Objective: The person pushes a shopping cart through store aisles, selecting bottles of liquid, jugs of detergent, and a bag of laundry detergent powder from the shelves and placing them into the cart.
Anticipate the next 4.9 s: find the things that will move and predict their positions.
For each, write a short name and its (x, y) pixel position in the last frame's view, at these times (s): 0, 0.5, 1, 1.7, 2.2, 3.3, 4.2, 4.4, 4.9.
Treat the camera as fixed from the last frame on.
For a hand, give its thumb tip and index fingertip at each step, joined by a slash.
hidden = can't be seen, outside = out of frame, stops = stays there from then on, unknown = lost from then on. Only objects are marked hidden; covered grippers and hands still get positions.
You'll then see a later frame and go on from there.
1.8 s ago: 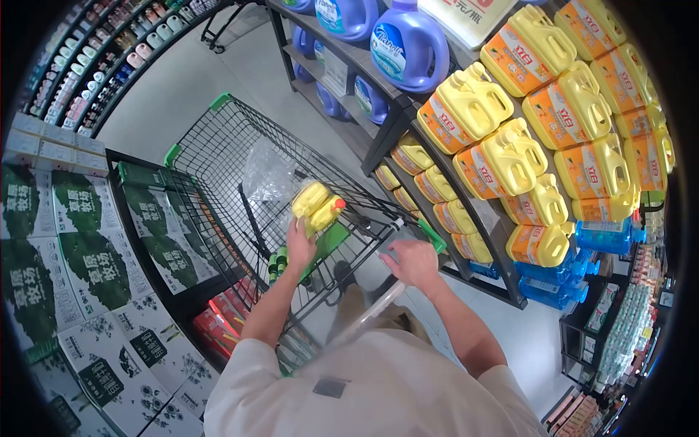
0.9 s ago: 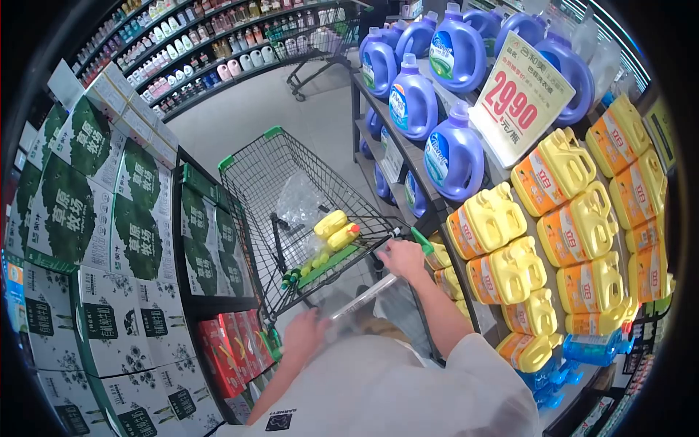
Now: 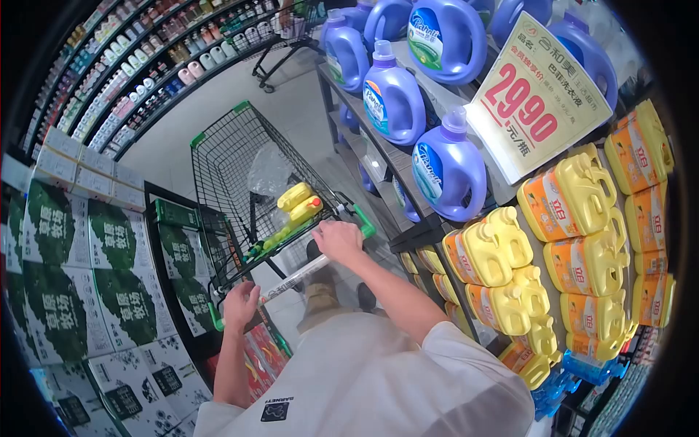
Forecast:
black wire shopping cart with green trim: (268, 202) (251, 159) (251, 133) (254, 133) (255, 131) (236, 129) stops
purple detergent jug with blue label: (449, 172) (449, 172) (449, 172) (446, 172) (439, 181) (375, 157) (358, 157) (354, 152) (277, 168)
left hand: (258, 289)/(254, 287) (292, 219)/(290, 208) (282, 185)/(276, 186) (279, 178)/(277, 183) (279, 178)/(277, 171) (321, 138)/(342, 135) (295, 108)/(318, 133) (290, 108)/(315, 126) (255, 98)/(271, 102)
right hand: (314, 233)/(325, 231) (298, 186)/(304, 182) (464, 186)/(486, 184) (451, 180)/(465, 191) (435, 185)/(444, 189) (447, 137)/(429, 150) (427, 135)/(409, 147) (381, 129)/(383, 144) (282, 192)/(286, 178)

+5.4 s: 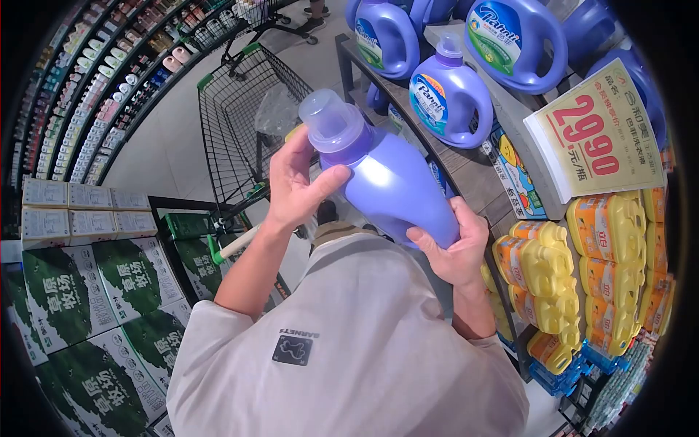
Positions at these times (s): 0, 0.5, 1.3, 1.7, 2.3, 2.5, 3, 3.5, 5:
black wire shopping cart with green trim: (253, 137) (253, 137) (253, 137) (253, 137) (257, 130) (259, 127) (256, 124) (252, 120) (247, 80)
purple detergent jug with blue label: (391, 186) (354, 203) (214, 149) (217, 114) (248, 129) (255, 142) (259, 147) (248, 140) (352, 10)
left hand: (348, 173)/(337, 123) (318, 208)/(317, 153) (172, 152)/(180, 132) (185, 117)/(191, 113) (227, 138)/(233, 133) (236, 150)/(240, 147) (241, 163)/(242, 163) (243, 165)/(235, 150) (181, 152)/(181, 150)
right hand: (407, 232)/(433, 219) (383, 238)/(404, 220) (227, 163)/(236, 142) (245, 113)/(251, 94) (317, 151)/(320, 149) (315, 150)/(318, 148) (311, 149)/(312, 147) (309, 147)/(310, 145) (281, 105)/(300, 109)

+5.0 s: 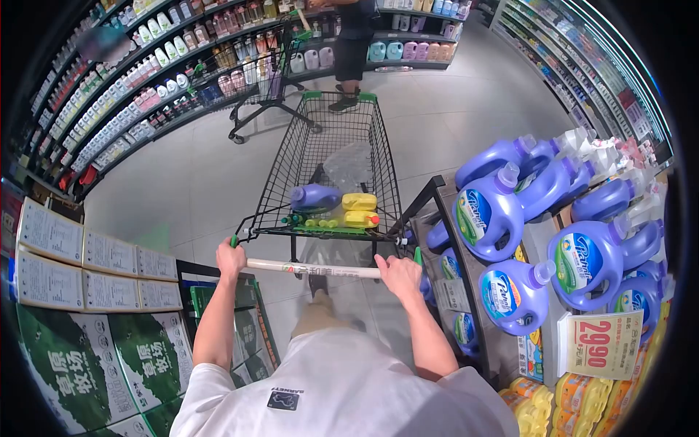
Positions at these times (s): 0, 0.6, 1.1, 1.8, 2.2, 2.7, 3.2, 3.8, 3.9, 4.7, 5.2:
black wire shopping cart with green trim: (331, 186) (354, 146) (374, 124) (409, 99) (424, 95) (436, 81) (444, 80) (463, 87) (467, 91) (486, 109) (493, 107)
left hand: (238, 246)/(236, 240) (250, 176)/(248, 171) (275, 136)/(273, 131) (321, 87)/(318, 87) (344, 73)/(341, 72) (376, 67)/(372, 64) (392, 64)/(391, 60) (411, 65)/(409, 62) (414, 67)/(412, 63) (432, 72)/(429, 68) (443, 76)/(440, 73)
right hand: (379, 258)/(393, 267) (356, 242)/(372, 239) (371, 213)/(378, 213) (386, 157)/(389, 156) (397, 140)/(402, 140) (421, 112)/(422, 124) (432, 107)/(434, 118) (450, 105)/(451, 115) (452, 107)/(453, 116) (473, 112)/(473, 122) (482, 117)/(482, 127)

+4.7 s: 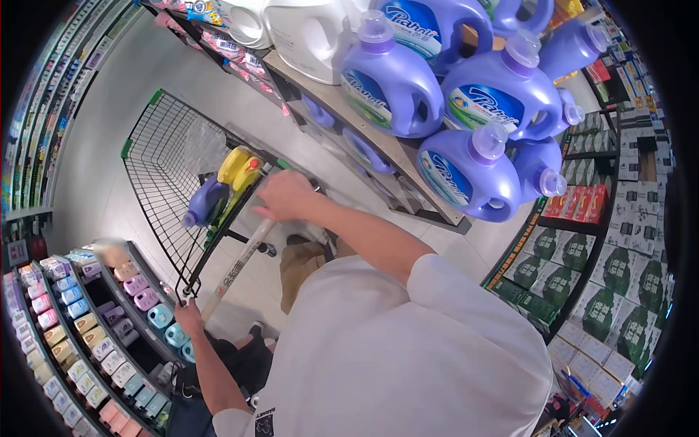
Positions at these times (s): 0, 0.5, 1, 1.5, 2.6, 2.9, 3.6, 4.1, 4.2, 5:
black wire shopping cart with green trim: (194, 180) (178, 166) (156, 143) (138, 127) (149, 108) (149, 108) (148, 105) (144, 101) (144, 100) (135, 101)
left hand: (190, 299)/(183, 303) (177, 277)/(171, 282) (151, 240)/(146, 247) (126, 202)/(123, 210) (116, 169)/(111, 177) (117, 169)/(112, 176) (116, 167)/(113, 172) (114, 164)/(110, 170) (113, 163)/(110, 169) (106, 164)/(104, 170)
right hand: (259, 214)/(275, 202) (240, 185)/(257, 173) (204, 150)/(219, 142) (177, 117)/(190, 111) (244, 9)/outside (270, 16)/outside (265, 18)/outside (193, 24)/(209, 2) (200, 3)/outside (169, 31)/(176, 20)

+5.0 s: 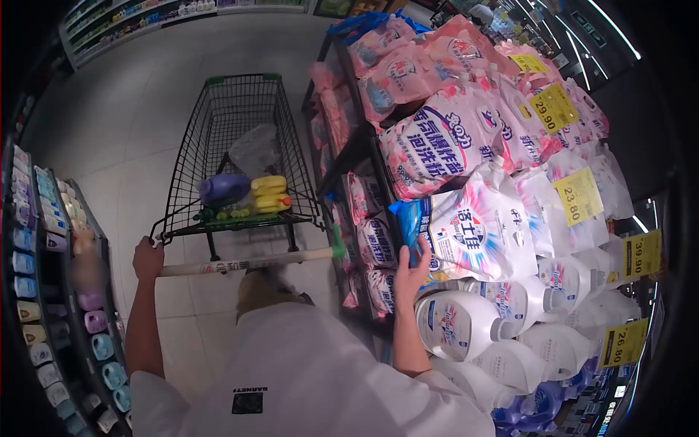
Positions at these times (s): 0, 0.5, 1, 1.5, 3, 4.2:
black wire shopping cart with green trim: (242, 169) (244, 134) (231, 65) (246, 37) outside outside
blue bag of laundry powder: (363, 25) (363, 25) (363, 25) (363, 25) (360, 19) outside
left hand: (158, 244)/(150, 243) (156, 234)/(152, 237) (166, 178)/(156, 177) (180, 114)/(169, 115) (247, 28)/(248, 23) outside
right hand: (404, 248)/(420, 237) (300, 227)/(306, 227) (292, 156)/(297, 157) (289, 92)/(294, 97) (352, 17)/(357, 26) outside

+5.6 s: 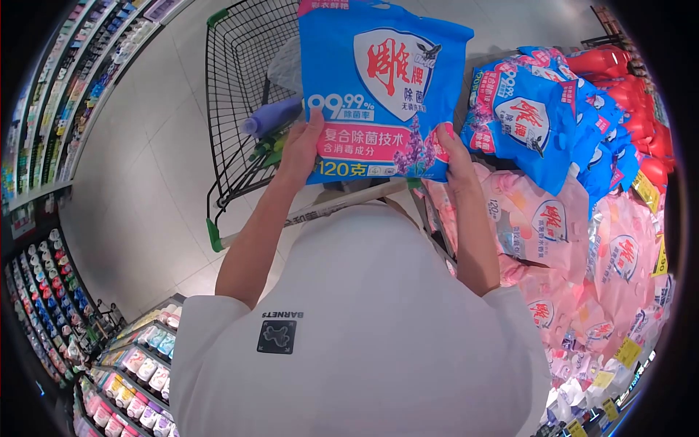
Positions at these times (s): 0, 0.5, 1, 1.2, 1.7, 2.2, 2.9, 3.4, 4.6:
blue bag of laundry powder: (382, 90) (392, 77) (394, 77) (395, 76) (326, 59) (277, 60) (338, 92) (451, 146) (291, 60)
left hand: (314, 107)/(338, 123) (317, 100)/(328, 105) (315, 103)/(326, 108) (316, 102)/(323, 104) (381, 138)/(344, 91) (292, 129)/(304, 90) (339, 176)/(333, 110) (390, 211)/(414, 158) (261, 37)/(253, 30)
right hand: (439, 123)/(425, 124) (445, 119)/(432, 117) (449, 122)/(436, 119) (450, 122)/(438, 119) (375, 135)/(391, 91) (325, 189)/(314, 150) (410, 98)/(382, 85) unknown

